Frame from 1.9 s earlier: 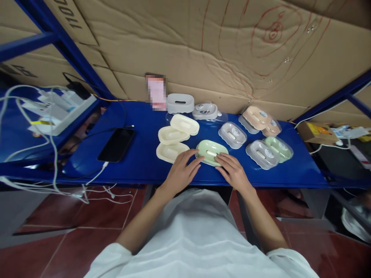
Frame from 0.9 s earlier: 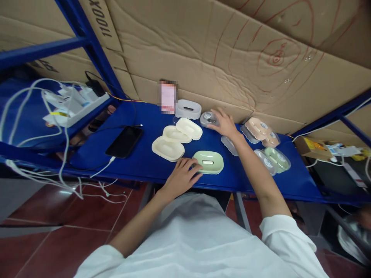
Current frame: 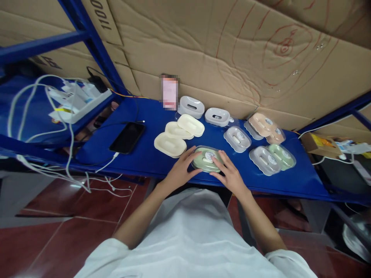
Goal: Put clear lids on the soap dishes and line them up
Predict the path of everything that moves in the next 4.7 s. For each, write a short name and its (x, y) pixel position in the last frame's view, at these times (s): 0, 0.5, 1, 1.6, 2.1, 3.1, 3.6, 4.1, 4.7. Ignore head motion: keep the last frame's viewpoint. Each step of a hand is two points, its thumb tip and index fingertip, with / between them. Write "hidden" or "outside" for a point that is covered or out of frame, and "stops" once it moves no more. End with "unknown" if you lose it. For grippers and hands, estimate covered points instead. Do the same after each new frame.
green soap dish: (207, 161) (207, 161) (242, 135) (249, 132) stops
clear lid with sticker: (208, 157) (208, 157) (243, 133) (252, 130) stops
grey slotted soap dish insert: (217, 117) (217, 117) (217, 117) (217, 117) (217, 113) (218, 119) (219, 120) (222, 120) (221, 131)
cream soap dish base: (191, 125) (191, 125) (191, 125) (191, 125) (191, 125) (209, 148) hidden hidden hidden
left hand: (201, 169)/(202, 153) (200, 168)/(202, 154) (199, 167)/(202, 153) (200, 167)/(203, 160) (200, 165)/(203, 159) (205, 152)/(213, 141) (203, 146)/(203, 147) (203, 152)/(204, 149) (201, 149)/(205, 146)
right hand: (212, 173)/(212, 158) (212, 174)/(212, 156) (240, 145)/(252, 132) (225, 147)/(228, 137) (218, 128)/(219, 118) (219, 145)/(213, 139) (214, 148)/(214, 148) (216, 146)/(215, 148) (210, 150)/(207, 145)

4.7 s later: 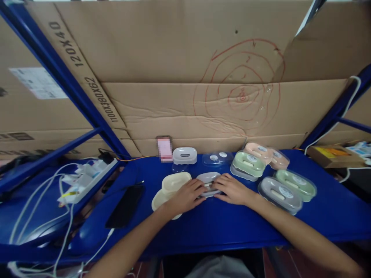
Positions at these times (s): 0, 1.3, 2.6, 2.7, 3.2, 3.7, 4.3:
grey slotted soap dish insert: (209, 183) (203, 178) (201, 181) (200, 179) (201, 178) (203, 180) (207, 188)
clear lid with sticker: (223, 157) (223, 157) (205, 177) (203, 178) (203, 176) (205, 177) (209, 185)
left hand: (204, 195)/(207, 191) (199, 194)/(200, 189) (192, 189)/(196, 182) (192, 187)/(195, 177) (193, 188)/(196, 175) (192, 188)/(196, 176) (197, 199)/(202, 188)
right hand: (214, 195)/(209, 188) (217, 183)/(212, 168) (215, 180)/(211, 170) (212, 188)/(206, 177) (211, 190)/(203, 177) (209, 191)/(203, 174) (208, 161)/(205, 161)

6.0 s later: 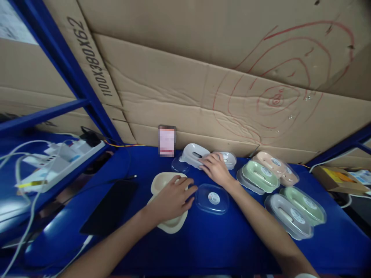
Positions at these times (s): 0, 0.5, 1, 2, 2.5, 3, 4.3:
cream soap dish base: (168, 184) (183, 182) (192, 186) hidden hidden hidden hidden
grey slotted soap dish insert: (196, 154) (213, 169) (205, 180) (200, 184) (195, 181) (205, 193) (212, 191)
clear lid with sticker: (212, 198) (212, 198) (212, 198) (212, 198) (221, 207) (206, 190) (213, 187)
left hand: (191, 198)/(195, 192) (187, 195)/(200, 193) (184, 194)/(187, 182) (191, 196)/(192, 192) (188, 191)/(187, 188) (198, 205)/(202, 179) (193, 190)/(194, 175)
right hand: (200, 167)/(197, 162) (221, 183)/(220, 180) (216, 193)/(212, 187) (217, 219)/(210, 189) (229, 226)/(216, 203) (213, 207)/(205, 190) (218, 202)/(208, 191)

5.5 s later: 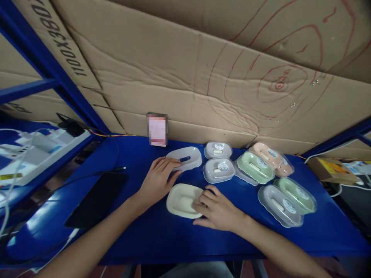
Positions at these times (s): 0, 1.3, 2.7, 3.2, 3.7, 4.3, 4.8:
green soap dish: (256, 167) (256, 167) (256, 167) (256, 167) (256, 167) (255, 167) (226, 171)
clear lid with sticker: (257, 164) (257, 164) (257, 164) (257, 164) (257, 164) (256, 163) (227, 169)
grey slotted soap dish insert: (219, 171) (219, 171) (219, 171) (219, 171) (219, 171) (219, 171) (196, 168)
grey slotted soap dish insert: (184, 158) (191, 183) (190, 182) (190, 182) (188, 176) (183, 150) (183, 150)
clear lid with sticker: (220, 168) (220, 168) (220, 168) (220, 168) (220, 168) (220, 168) (197, 166)
clear lid with sticker: (169, 156) (169, 156) (172, 160) (189, 178) (188, 172) (183, 147) (183, 147)
left hand: (180, 170)/(182, 167) (185, 199)/(188, 197) (170, 169)/(171, 161) (184, 194)/(185, 184) (182, 185)/(186, 176) (186, 180)/(193, 167) (194, 192)/(202, 174)
right hand: (192, 225)/(192, 206) (200, 201)/(193, 193) (204, 195)/(196, 192) (203, 193)/(197, 184) (206, 189)/(202, 178) (245, 164)/(253, 149) (221, 182)/(221, 163)

